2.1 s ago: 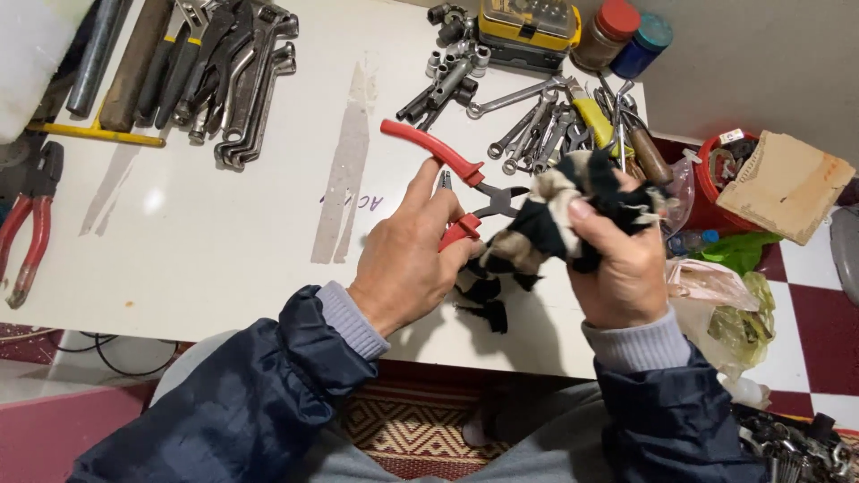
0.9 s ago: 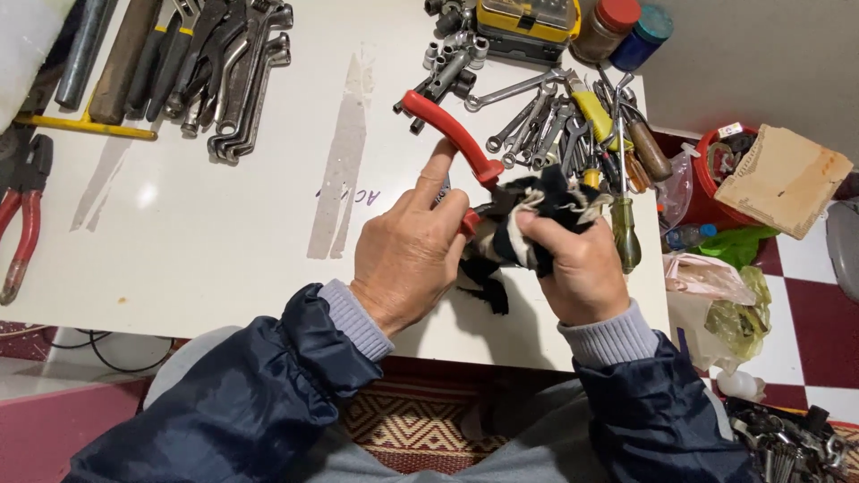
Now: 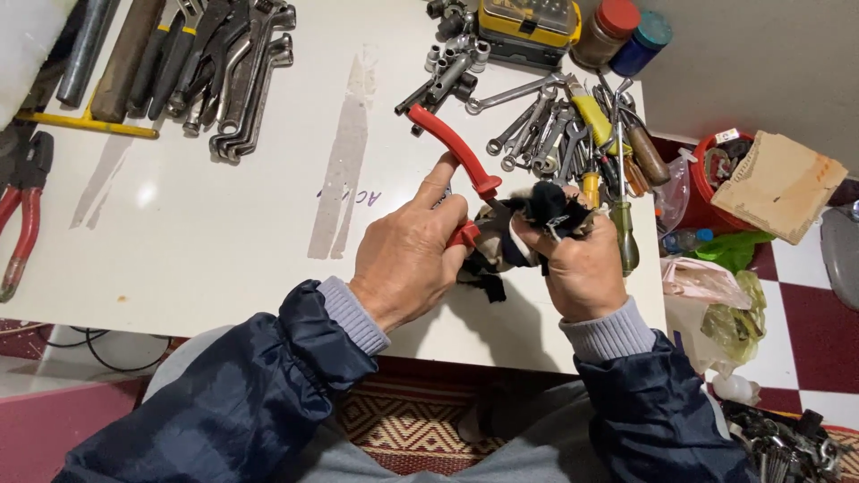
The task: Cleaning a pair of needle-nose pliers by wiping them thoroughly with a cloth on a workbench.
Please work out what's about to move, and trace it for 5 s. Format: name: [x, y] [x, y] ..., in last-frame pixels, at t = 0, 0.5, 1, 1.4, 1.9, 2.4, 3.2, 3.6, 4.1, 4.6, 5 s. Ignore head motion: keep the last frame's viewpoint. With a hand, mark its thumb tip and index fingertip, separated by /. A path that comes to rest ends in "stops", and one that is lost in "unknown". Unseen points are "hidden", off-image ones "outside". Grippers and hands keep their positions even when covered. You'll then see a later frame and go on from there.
red-handled cutting pliers: [483, 188] [474, 187] [483, 187] [468, 182] [466, 183] [477, 187] [487, 205] [500, 217] [495, 213] [477, 214] [472, 214]
black and cream striped cloth: [530, 231] [560, 216] [537, 218] [555, 213] [532, 229] [511, 246] [537, 219] [520, 237] [526, 244] [551, 220] [533, 216]
left hand: [462, 237]/[458, 232] [457, 236]/[451, 229] [461, 238]/[460, 232] [457, 236]/[448, 224] [459, 239]/[449, 226] [458, 240]/[459, 228] [449, 250]/[459, 242] [454, 235]/[458, 239] [492, 210]/[467, 205] [473, 196]/[461, 201] [471, 204]/[461, 212]
right hand: [508, 223]/[526, 203] [576, 198]/[597, 175] [514, 217]/[537, 186] [552, 199]/[579, 174] [528, 225]/[536, 199] [505, 235]/[507, 206] [537, 216]/[526, 200] [496, 254]/[508, 236] [499, 228]/[513, 201] [587, 174]/[577, 186] [587, 230]/[536, 178]

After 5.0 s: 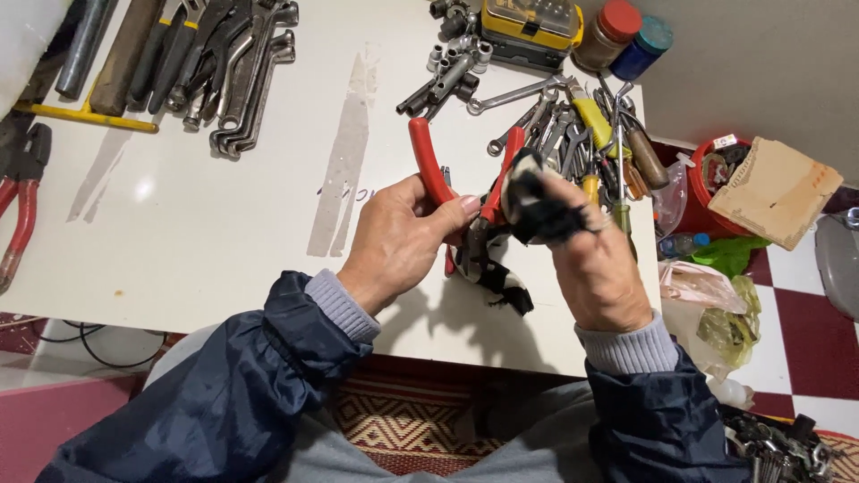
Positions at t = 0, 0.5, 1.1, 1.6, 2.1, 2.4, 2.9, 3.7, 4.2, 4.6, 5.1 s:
red-handled cutting pliers: [472, 215] [479, 216] [479, 223] [487, 234] [489, 224] [489, 230] [509, 263] [485, 231] [500, 266] [468, 230] [492, 264]
black and cream striped cloth: [534, 217] [522, 255] [551, 241] [518, 267] [519, 243] [519, 243] [560, 235] [526, 241] [565, 224] [525, 207] [483, 265]
left hand: [472, 205]/[461, 212] [476, 208]/[465, 214] [475, 207]/[464, 214] [481, 222]/[471, 226] [487, 229]/[476, 227] [496, 238]/[484, 237] [502, 242]/[495, 256] [502, 237]/[485, 241] [493, 234]/[485, 250] [482, 227]/[470, 235] [480, 264]/[482, 259]
right hand: [588, 233]/[537, 180] [524, 230]/[543, 190] [604, 189]/[604, 168] [513, 256]/[532, 241] [563, 204]/[544, 186] [526, 210]/[542, 202] [586, 181]/[569, 197] [509, 217]/[530, 209] [623, 179]/[612, 175] [512, 265]/[507, 226] [524, 295]/[516, 280]

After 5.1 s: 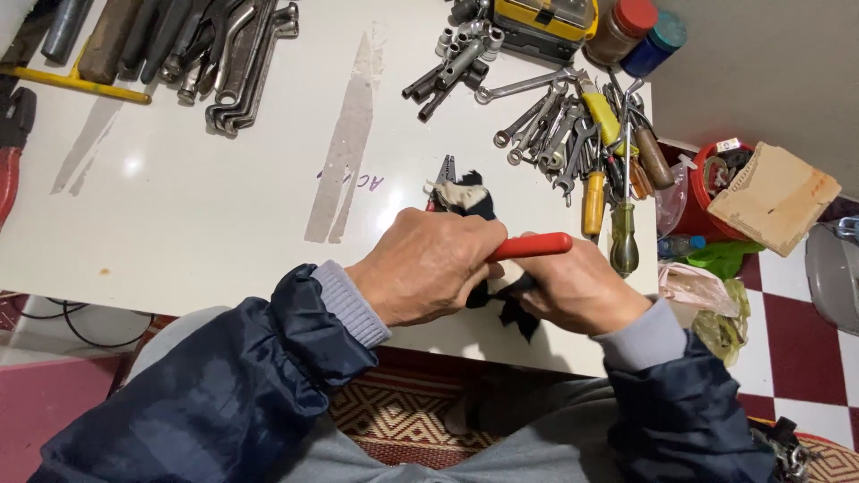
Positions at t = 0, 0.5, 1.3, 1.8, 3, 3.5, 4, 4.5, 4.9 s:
red-handled cutting pliers: [499, 255] [479, 224] [473, 229] [474, 208] [486, 208] [495, 229] [492, 233] [499, 241] [493, 230]
black and cream striped cloth: [486, 255] [484, 271] [494, 272] [553, 240] [558, 219] [564, 209] [539, 221] [553, 215] [570, 215]
left hand: [488, 254]/[489, 249] [488, 225]/[474, 219] [485, 220]/[475, 216] [479, 202]/[476, 191] [486, 186]/[476, 200] [495, 199]/[486, 223] [496, 205]/[489, 225] [504, 219]/[494, 235] [487, 192]/[482, 214]
right hand: [526, 287]/[518, 272] [508, 265]/[501, 257] [507, 270]/[515, 264] [584, 196]/[583, 224] [620, 178]/[563, 168] [586, 175]/[581, 170] [561, 209]/[533, 186] [560, 185]/[561, 170] [628, 183]/[608, 201]

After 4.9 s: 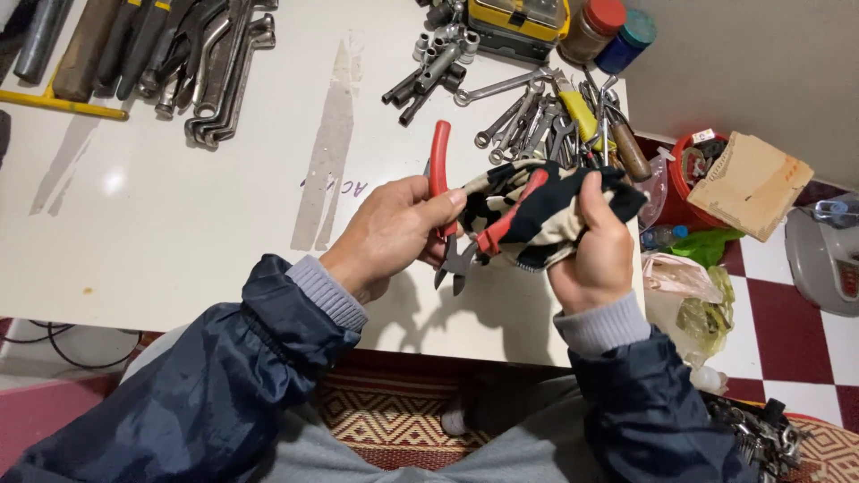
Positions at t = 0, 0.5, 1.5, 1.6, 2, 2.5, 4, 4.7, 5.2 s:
red-handled cutting pliers: [467, 231] [466, 208] [471, 226] [476, 229] [472, 220] [474, 238] [466, 224] [443, 218] [441, 217]
black and cream striped cloth: [544, 212] [491, 231] [527, 249] [532, 228] [558, 196] [537, 207] [552, 229] [551, 216] [503, 229]
left hand: [459, 193]/[456, 216] [464, 192]/[457, 208] [467, 196]/[467, 222] [476, 204]/[470, 230] [462, 194]/[466, 217] [473, 215]/[480, 230] [499, 259]/[449, 236] [452, 225]/[446, 232] [445, 238]/[446, 225]
right hand: [596, 179]/[579, 197] [488, 221]/[507, 203] [508, 220]/[535, 197] [511, 212]/[530, 195] [574, 196]/[604, 164] [533, 189]/[532, 169] [548, 190]/[579, 170] [551, 166]/[575, 161] [495, 227]/[491, 193]

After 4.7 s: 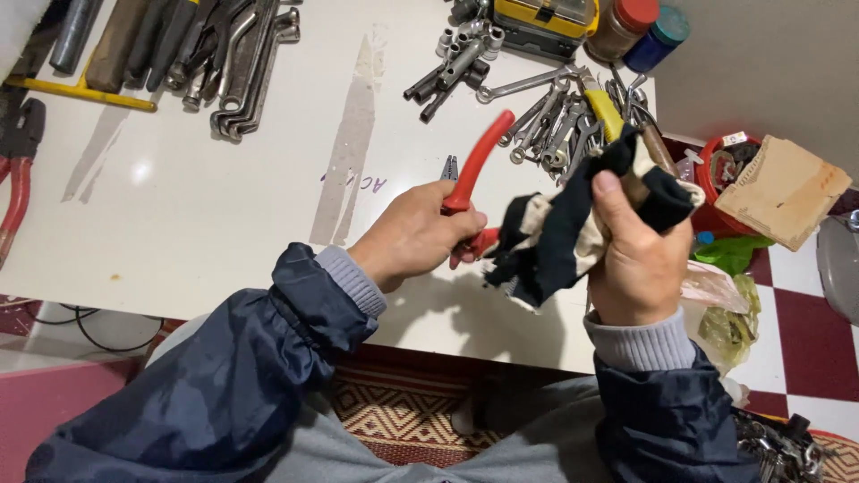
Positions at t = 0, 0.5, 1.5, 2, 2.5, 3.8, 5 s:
red-handled cutting pliers: [467, 215] [465, 214] [498, 225] [484, 208] [480, 209] [489, 204] [494, 226]
black and cream striped cloth: [580, 217] [528, 229] [527, 218] [533, 219] [529, 224] [533, 222] [562, 209]
left hand: [477, 222]/[470, 229] [468, 236]/[469, 222] [479, 245]/[492, 218] [486, 220]/[487, 208] [495, 230]/[486, 219] [507, 222]/[493, 203] [515, 249]/[511, 237]
right hand: [582, 165]/[608, 161] [519, 226]/[517, 191] [525, 193]/[551, 183] [529, 199]/[545, 181] [538, 194]/[554, 186] [536, 214]/[561, 211] [571, 180]/[598, 179]

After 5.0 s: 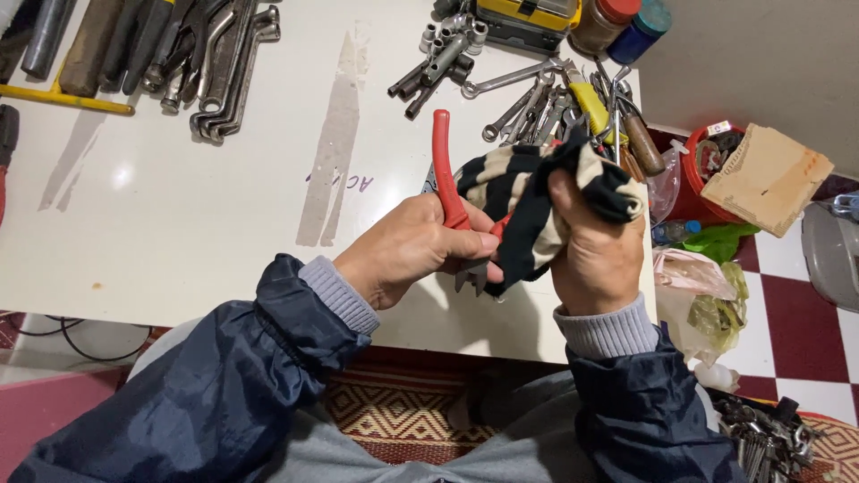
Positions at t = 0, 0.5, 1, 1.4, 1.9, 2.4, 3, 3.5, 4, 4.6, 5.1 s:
red-handled cutting pliers: [474, 224] [473, 223] [468, 221] [463, 223] [461, 221] [453, 222] [447, 224] [443, 217] [449, 218] [461, 228] [462, 252]
black and cream striped cloth: [540, 204] [540, 214] [535, 215] [529, 214] [530, 213] [521, 205] [519, 204] [509, 209] [515, 217] [524, 198] [546, 210]
left hand: [495, 246]/[492, 234] [488, 245]/[486, 233] [482, 246]/[482, 234] [478, 246]/[477, 235] [475, 244]/[472, 230] [467, 245]/[465, 229] [464, 247]/[463, 234] [463, 236]/[464, 221] [463, 231]/[466, 223] [471, 239]/[474, 235] [498, 260]/[504, 260]
right hand: [547, 174]/[574, 173] [549, 187]/[571, 176] [546, 199]/[559, 172] [545, 197]/[554, 165] [543, 191]/[549, 160] [543, 188]/[549, 157] [499, 192]/[533, 161] [479, 198]/[513, 155] [509, 220]/[523, 168] [522, 214]/[548, 153] [566, 195]/[575, 161]

